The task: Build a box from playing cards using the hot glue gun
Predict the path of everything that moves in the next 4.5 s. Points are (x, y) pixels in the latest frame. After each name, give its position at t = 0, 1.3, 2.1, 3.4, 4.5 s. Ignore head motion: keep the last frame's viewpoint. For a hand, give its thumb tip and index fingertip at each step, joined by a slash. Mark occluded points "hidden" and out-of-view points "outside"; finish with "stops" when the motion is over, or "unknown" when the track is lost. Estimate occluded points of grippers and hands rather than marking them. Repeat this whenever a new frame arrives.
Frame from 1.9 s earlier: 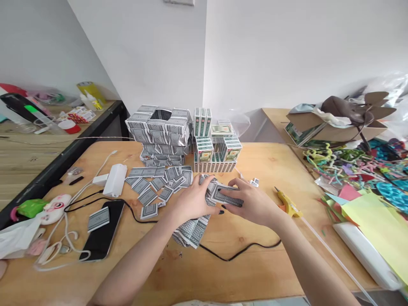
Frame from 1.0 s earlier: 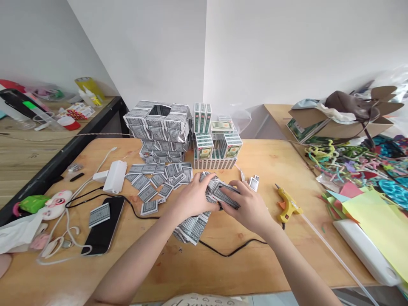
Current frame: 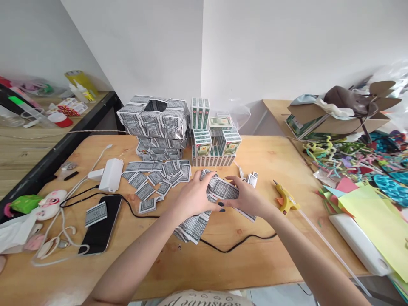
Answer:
small box made of playing cards: (203, 210) (204, 209) (207, 200) (206, 199) (202, 205)
left hand: (221, 211)/(217, 174) (218, 208)/(218, 176) (207, 188)/(204, 163) (221, 198)/(202, 166) unknown
right hand: (223, 202)/(226, 180) (225, 191)/(228, 194) (233, 170)/(232, 172) (224, 182)/(222, 182) (218, 182)/(213, 172)

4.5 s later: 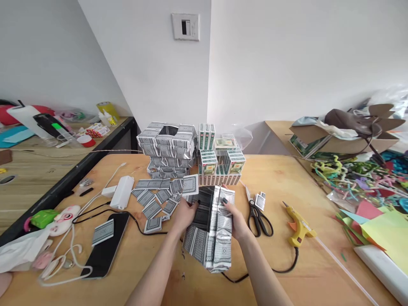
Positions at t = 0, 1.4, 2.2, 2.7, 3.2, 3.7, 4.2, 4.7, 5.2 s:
small box made of playing cards: (208, 226) (210, 231) (210, 234) (210, 233) (209, 233) (209, 235) (209, 235) (215, 227) (209, 216)
right hand: (225, 202)/(219, 191) (221, 204)/(224, 190) (221, 202)/(224, 191) (230, 197)/(224, 192) (228, 198)/(224, 193) (228, 198)/(223, 194) (229, 198)/(224, 194) (240, 200)/(234, 198) (240, 208)/(236, 206)

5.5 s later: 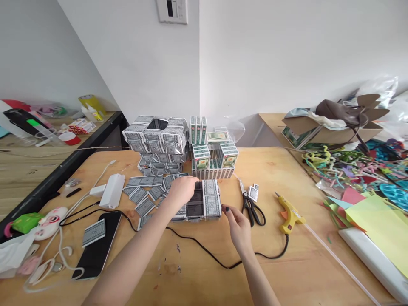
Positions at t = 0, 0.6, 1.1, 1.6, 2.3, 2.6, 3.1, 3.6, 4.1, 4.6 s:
yellow hot glue gun: (291, 213) (292, 213) (291, 212) (288, 210) (273, 202) (256, 198) (250, 193) stops
left hand: (193, 184)/(201, 183) (207, 190)/(203, 198) (209, 194)/(206, 188) (210, 199)/(207, 189) stops
right hand: (228, 210)/(224, 207) (285, 215)/(292, 226) (287, 215)/(292, 228) (278, 213)/(287, 218) (265, 211)/(269, 211) (250, 204)/(255, 207) (243, 200)/(251, 208) (248, 203)/(252, 207) stops

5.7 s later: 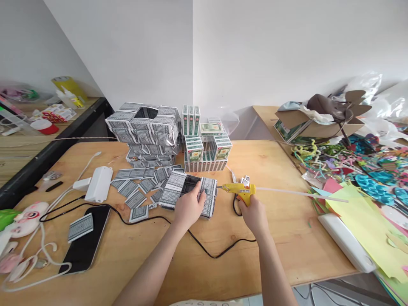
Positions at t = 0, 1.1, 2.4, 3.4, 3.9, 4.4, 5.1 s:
yellow hot glue gun: (240, 190) (240, 190) (241, 194) (241, 195) (241, 197) (241, 200) (240, 202)
right hand: (241, 200)/(243, 204) (240, 201)/(243, 205) (241, 204)/(245, 210) (240, 205)/(245, 209) (240, 208)/(246, 214) (241, 210)/(248, 217) (240, 212)/(248, 220)

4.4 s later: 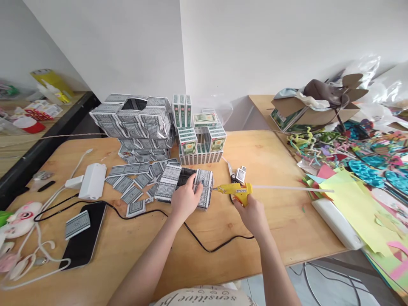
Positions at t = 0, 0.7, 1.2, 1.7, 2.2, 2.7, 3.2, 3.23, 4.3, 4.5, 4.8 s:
yellow hot glue gun: (237, 190) (236, 192) (236, 192) (236, 192) (236, 195) (236, 198) (236, 203) (236, 203) (255, 176) stops
left hand: (200, 185)/(195, 175) (200, 185)/(195, 176) (200, 185)/(195, 176) (200, 185)/(195, 176) (200, 185)/(195, 175) (200, 184)/(195, 175) (200, 185)/(195, 176) (200, 185)/(195, 176) (202, 176)/(199, 183) (203, 174)/(201, 182) (203, 172)/(202, 178)
right hand: (236, 199)/(244, 206) (236, 201)/(244, 209) (234, 201)/(242, 208) (235, 201)/(242, 208) (237, 205)/(244, 211) (237, 209)/(245, 215) (236, 214)/(244, 221) (236, 214)/(244, 221) (255, 175)/(260, 176) (227, 182)/(222, 174) (211, 185)/(210, 174)

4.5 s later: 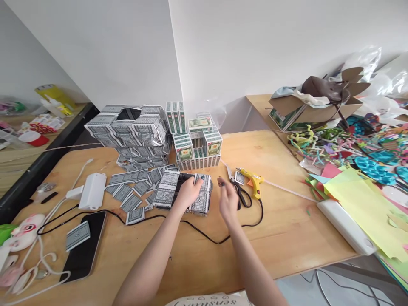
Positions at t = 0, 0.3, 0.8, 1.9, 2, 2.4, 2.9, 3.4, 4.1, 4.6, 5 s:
left hand: (201, 180)/(200, 188) (201, 178)/(201, 184) (203, 180)/(199, 183) (204, 181)/(195, 182) (204, 181)/(195, 182) (203, 181)/(194, 180) (204, 181)/(200, 184) (203, 181)/(195, 183) (201, 200)/(201, 188) (199, 199)/(198, 189) (199, 199)/(198, 189)
right hand: (226, 187)/(221, 179) (210, 191)/(208, 179) (210, 191)/(208, 179) (209, 190)/(209, 179) (209, 190)/(209, 179) (209, 191)/(209, 180) (212, 190)/(210, 178) (208, 212)/(208, 198) (203, 206)/(205, 196) (203, 206)/(203, 198) (205, 207)/(208, 197)

